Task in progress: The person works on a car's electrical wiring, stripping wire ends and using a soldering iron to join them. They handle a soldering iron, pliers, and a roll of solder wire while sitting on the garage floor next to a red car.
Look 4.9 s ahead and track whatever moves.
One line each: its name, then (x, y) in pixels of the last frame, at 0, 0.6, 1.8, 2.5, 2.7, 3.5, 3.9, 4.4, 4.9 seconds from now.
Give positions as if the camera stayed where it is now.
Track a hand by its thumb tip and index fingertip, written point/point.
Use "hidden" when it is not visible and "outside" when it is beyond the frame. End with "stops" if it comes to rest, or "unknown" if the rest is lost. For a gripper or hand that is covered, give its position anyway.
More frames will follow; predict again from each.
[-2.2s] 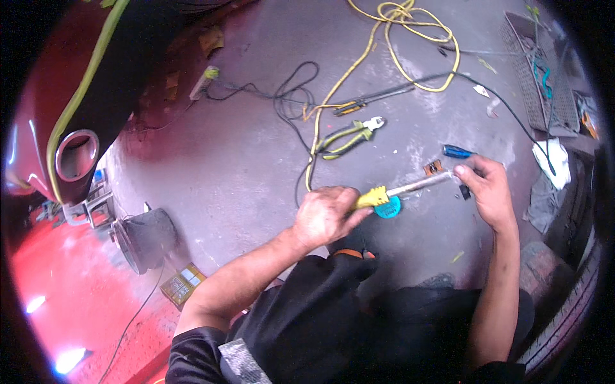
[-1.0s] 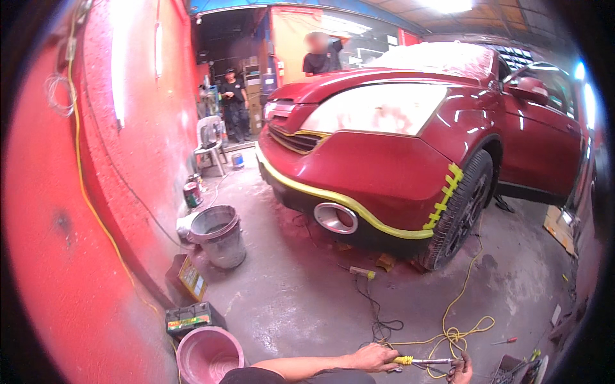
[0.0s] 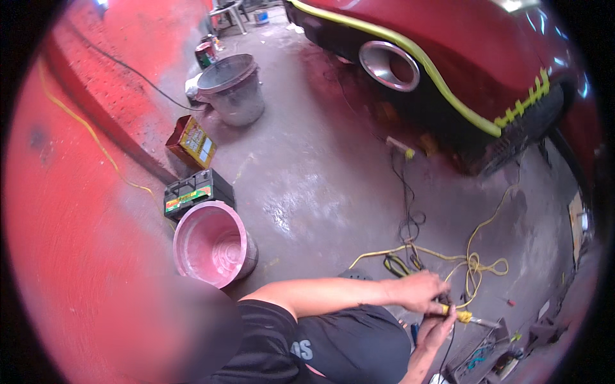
yellow-handled soldering iron: (469, 318) (428, 311) (412, 312) (406, 313) (408, 314) (407, 314) (397, 313) (397, 311) (401, 311)
left hand: (437, 304)/(444, 285) (428, 241)/(417, 241) (444, 268)/(437, 269) (439, 267)/(433, 269) (438, 255)/(433, 259) (436, 273)/(428, 274) (433, 244)/(447, 237) (434, 245)/(447, 239) (422, 264)/(413, 263)
right hand: (454, 307)/(448, 292) (410, 319)/(413, 315) (399, 323)/(400, 319) stops

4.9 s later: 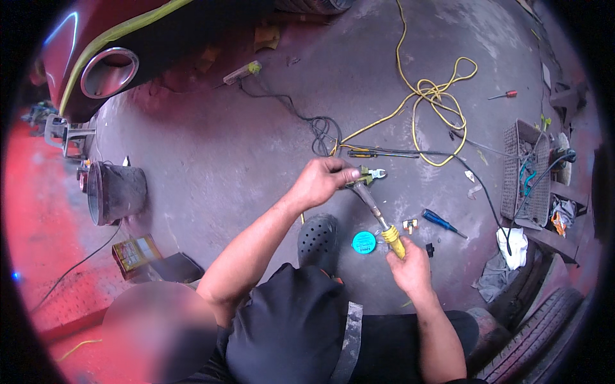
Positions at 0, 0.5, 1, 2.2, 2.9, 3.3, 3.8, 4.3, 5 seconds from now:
left hand: (354, 167)/(346, 172) (350, 165)/(346, 164) (345, 159)/(344, 167) (358, 173)/(357, 169) (349, 166)/(349, 162) (360, 171)/(362, 171) (362, 171)/(364, 172) (368, 156)/(366, 146) (373, 152)/(369, 144)

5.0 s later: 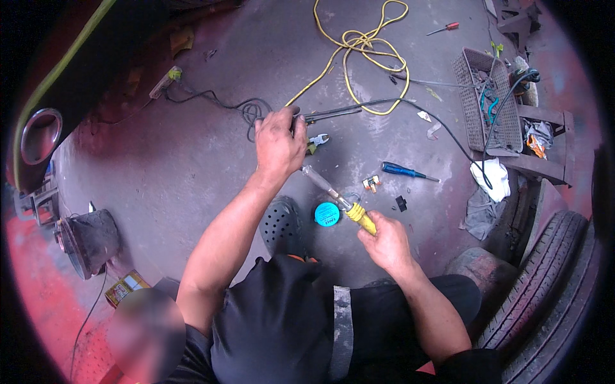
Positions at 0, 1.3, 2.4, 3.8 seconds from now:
yellow-handled soldering iron: (350, 207) (357, 201) (383, 203) (394, 209)
screwdriver with yellow and black handle: (323, 117) (323, 117) (325, 116) (354, 148)
left hand: (303, 120)/(298, 113) (315, 146)/(312, 153) (314, 123)/(313, 118) (338, 159)/(335, 149)
right hand: (362, 231)/(368, 215) (369, 224)/(372, 217) (371, 221)/(373, 223) (380, 226)/(385, 236)

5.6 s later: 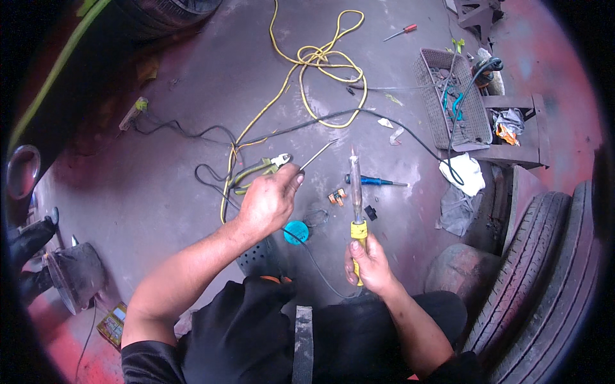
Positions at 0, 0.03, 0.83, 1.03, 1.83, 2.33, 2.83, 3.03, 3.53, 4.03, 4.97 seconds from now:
yellow-handled soldering iron: (358, 222) (360, 221) (358, 222) (359, 222) (361, 214) (357, 227) (336, 235) (331, 235) (328, 235) (330, 242) (321, 245)
screwdriver with yellow and black handle: (304, 166) (306, 167) (312, 173) (311, 173) (298, 153) (314, 180) (296, 162) (302, 170) (292, 184) (305, 185) (272, 176)
left hand: (300, 178)/(296, 173) (301, 180)/(298, 174) (309, 185)/(304, 180) (311, 185)/(306, 182) (294, 150)/(288, 143) (305, 186)/(296, 185) (286, 167)/(278, 170) (275, 163)/(266, 167) (268, 187)/(264, 190) (285, 195)/(279, 193) (263, 186)/(258, 182)
right hand: (353, 240)/(352, 245) (353, 240)/(353, 244) (351, 241)/(354, 244) (353, 240)/(355, 245) (364, 230)/(354, 234) (341, 249)/(345, 249) (329, 257)/(331, 254) (322, 258)/(323, 253) (319, 257)/(315, 256) (321, 262)/(322, 267) (320, 264)/(320, 261)

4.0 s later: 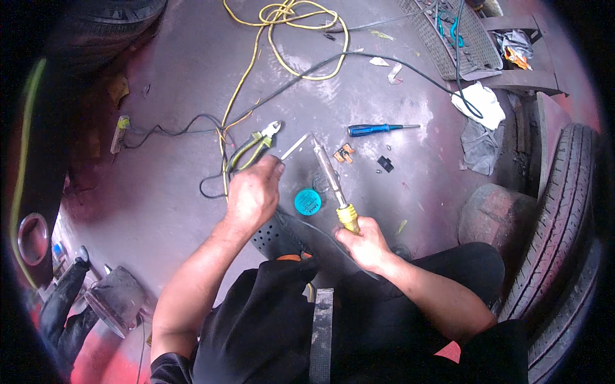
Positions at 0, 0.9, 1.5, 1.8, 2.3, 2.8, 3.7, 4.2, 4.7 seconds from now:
yellow-handled soldering iron: (344, 206) (334, 212) (338, 205) (332, 208) (334, 209) (335, 208) (332, 213) (329, 214) (342, 203)
screwdriver with yellow and black handle: (283, 158) (256, 154) (295, 164) stops
left hand: (279, 169)/(274, 168) (260, 163)/(254, 161) (254, 131)/(269, 133) (259, 136)/(273, 134) (255, 133)/(273, 134) (260, 120)/(253, 113) (284, 123)/(279, 111) (258, 112)/(260, 96) (235, 116)/(230, 110)
right hand: (338, 231)/(341, 236) (337, 235)/(337, 230) (343, 227)/(346, 219) (339, 229)/(341, 219) (341, 229)/(343, 220) stops

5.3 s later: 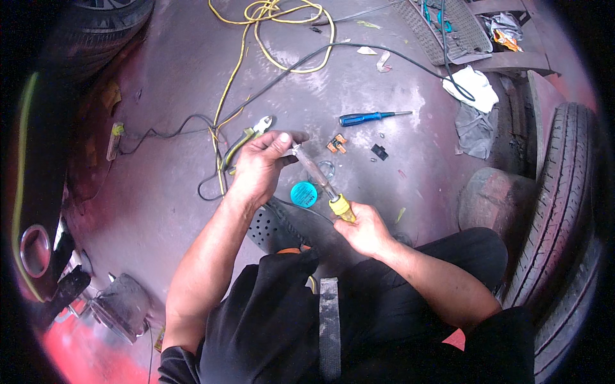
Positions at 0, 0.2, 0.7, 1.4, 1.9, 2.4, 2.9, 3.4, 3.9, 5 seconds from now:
yellow-handled soldering iron: (335, 198) (336, 198) (356, 183) (347, 193) (348, 195) (349, 192) (355, 164) (127, 193) (294, 164) (283, 151)
screwdriver with yellow and black handle: (283, 152) (283, 152) (283, 152) (253, 145) (258, 147) (275, 154) (257, 154) stops
round flux tin with teal lid: (304, 195) (304, 195) (304, 195) (304, 195) (304, 195) (304, 195) (304, 195) (304, 195) (326, 200) (308, 197)
left hand: (281, 131)/(296, 131) (266, 125)/(288, 125) (265, 159)/(257, 154) (262, 162)/(265, 148) (260, 164)/(264, 152) (277, 164)/(278, 152) (287, 169)/(272, 141) (115, 249)/(110, 217) (292, 196)/(275, 188) (291, 183)/(299, 184)
right hand: (339, 223)/(337, 216) (339, 223)/(338, 215) (341, 208)/(349, 206) (338, 215)/(345, 222) (338, 220)/(342, 223) (340, 218)/(345, 221) (335, 175)/(335, 191) (282, 204)/(283, 180) (325, 217)/(327, 188) (302, 219)/(315, 175)

